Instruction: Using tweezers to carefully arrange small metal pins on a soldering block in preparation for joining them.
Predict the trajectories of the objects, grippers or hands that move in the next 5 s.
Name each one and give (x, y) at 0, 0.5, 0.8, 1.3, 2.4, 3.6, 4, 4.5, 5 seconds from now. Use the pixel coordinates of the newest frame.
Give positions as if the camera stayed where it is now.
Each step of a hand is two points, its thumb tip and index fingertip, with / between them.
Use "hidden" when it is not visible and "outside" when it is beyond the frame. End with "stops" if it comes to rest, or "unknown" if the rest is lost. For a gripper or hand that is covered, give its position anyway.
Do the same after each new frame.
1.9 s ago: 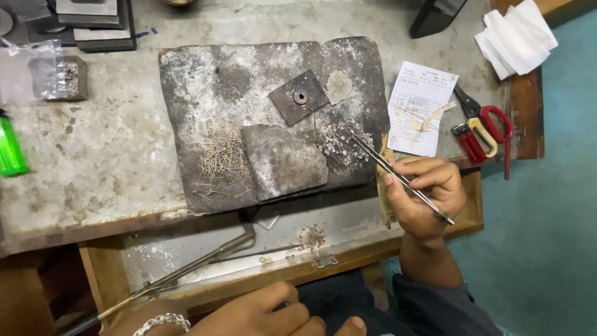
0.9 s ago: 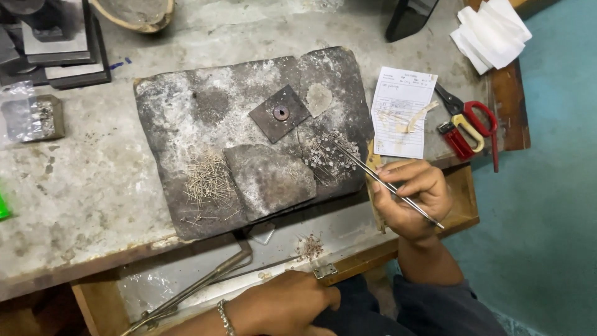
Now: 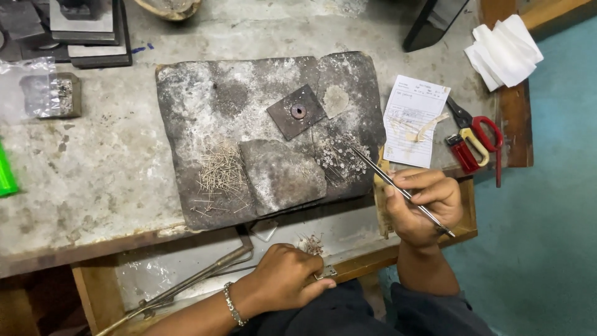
metal tweezers: (404, 192) (364, 217) (368, 218) (413, 191) (405, 187) (404, 185) (405, 183) (405, 183) (372, 218)
left hand: (334, 285)/(312, 282) (332, 283)/(309, 281) (330, 279)/(308, 278) (328, 273)/(312, 270) stops
right hand: (388, 187)/(415, 199) (356, 223)/(382, 229) (358, 222)/(382, 228) (400, 187)/(431, 192) (390, 184)/(418, 190) (390, 184)/(418, 186) (390, 179)/(417, 186) (392, 181)/(418, 188) (361, 223)/(379, 227)

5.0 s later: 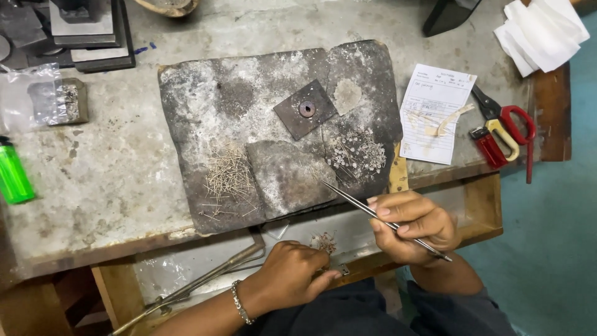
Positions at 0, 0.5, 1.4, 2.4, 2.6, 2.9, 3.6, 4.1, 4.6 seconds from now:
metal tweezers: (386, 221) (402, 208) (419, 178) (420, 174) (414, 172) (415, 174) (423, 182) (417, 170) (416, 181)
left hand: (339, 275)/(317, 275) (339, 273)/(323, 270) (101, 204)/(104, 194) (109, 177)/(109, 177) (112, 177)/(110, 177) (111, 176)/(113, 179) (113, 176)/(118, 180) (119, 173)/(123, 180) (121, 174)/(123, 181)
right hand: (375, 226)/(394, 232) (391, 214)/(420, 213) (404, 178)/(434, 178) (405, 175)/(435, 174) (401, 175)/(430, 175) (402, 174)/(431, 176) (404, 181)/(435, 184) (404, 173)/(434, 176) (406, 185)/(440, 187)

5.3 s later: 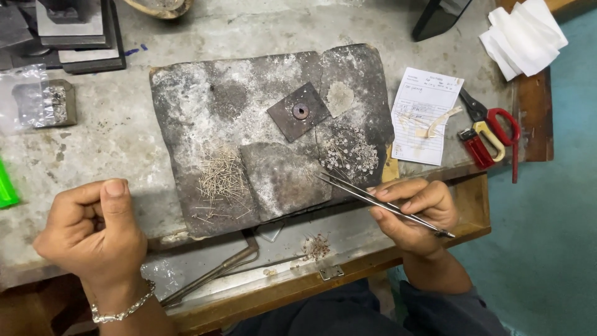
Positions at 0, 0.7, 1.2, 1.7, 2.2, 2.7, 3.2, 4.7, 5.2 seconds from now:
metal tweezers: (387, 206) (385, 211) (383, 209) (385, 208) (406, 173) (403, 165) (401, 167) (400, 161) (396, 137)
right hand: (374, 213)/(405, 209) (370, 215)/(400, 213) (370, 213)/(399, 211) (372, 211)/(401, 210) (395, 172)/(423, 178) (391, 167)/(418, 170) (391, 169)/(417, 171) (385, 164)/(414, 164) (381, 146)/(408, 136)

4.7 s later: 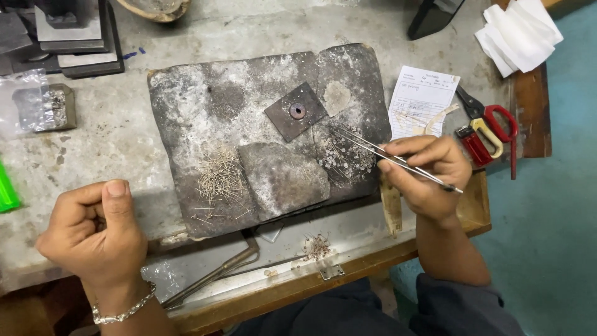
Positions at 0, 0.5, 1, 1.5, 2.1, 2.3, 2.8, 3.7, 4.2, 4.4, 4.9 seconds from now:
metal tweezers: (396, 160) (393, 135) (394, 195) (393, 214) (409, 183) (416, 184) (412, 185) (374, 218) (418, 184) (411, 188) (416, 183)
right hand: (382, 163)/(410, 161) (378, 145)/(404, 134) (383, 203)/(410, 198) (376, 220)/(408, 215) (394, 183)/(423, 185) (400, 183)/(430, 186) (391, 184)/(420, 186) (360, 223)/(389, 225) (402, 181)/(431, 186) (393, 185)/(421, 189) (399, 179)/(428, 185)

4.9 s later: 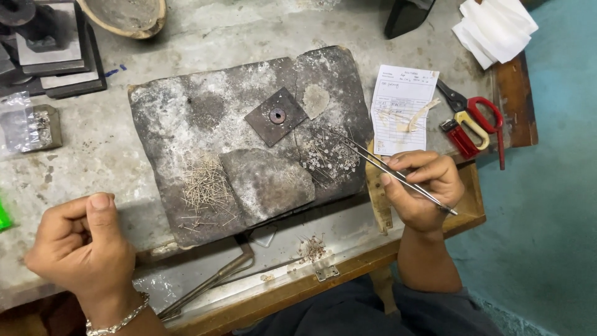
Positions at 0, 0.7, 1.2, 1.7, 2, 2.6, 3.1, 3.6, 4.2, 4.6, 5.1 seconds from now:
metal tweezers: (400, 177) (395, 170) (363, 212) (390, 194) (406, 182) (400, 179) (404, 180) (372, 217) (388, 202) (404, 179) (405, 176)
right hand: (383, 175)/(411, 179) (382, 171)/(409, 174) (347, 215)/(377, 219) (374, 194)/(401, 198) (389, 178)/(417, 184) (384, 173)/(410, 181) (387, 175)/(414, 182) (354, 218)/(383, 221) (372, 201)/(400, 205) (386, 175)/(413, 179) (391, 173)/(417, 175)

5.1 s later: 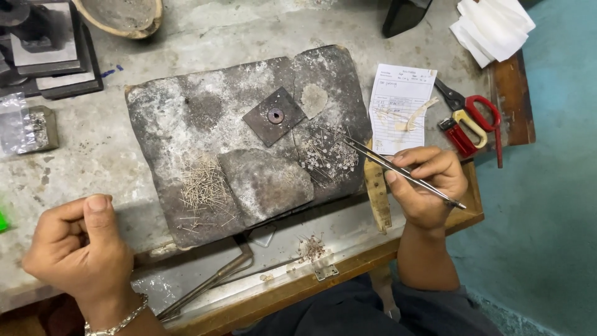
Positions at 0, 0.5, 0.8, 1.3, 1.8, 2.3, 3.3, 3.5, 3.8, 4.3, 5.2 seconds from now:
metal tweezers: (405, 174) (405, 175) (406, 176) (409, 173) (404, 169) (404, 159) (405, 159) (407, 158) (408, 158) (360, 212) (404, 172)
right hand: (390, 171)/(417, 173) (389, 171)/(416, 175) (386, 174)/(414, 176) (388, 173)/(418, 172) (386, 170)/(414, 169) (390, 162)/(416, 158) (390, 161)/(416, 159) (392, 160)/(419, 158) (400, 162)/(425, 159) (344, 215)/(368, 218) (388, 171)/(414, 173)

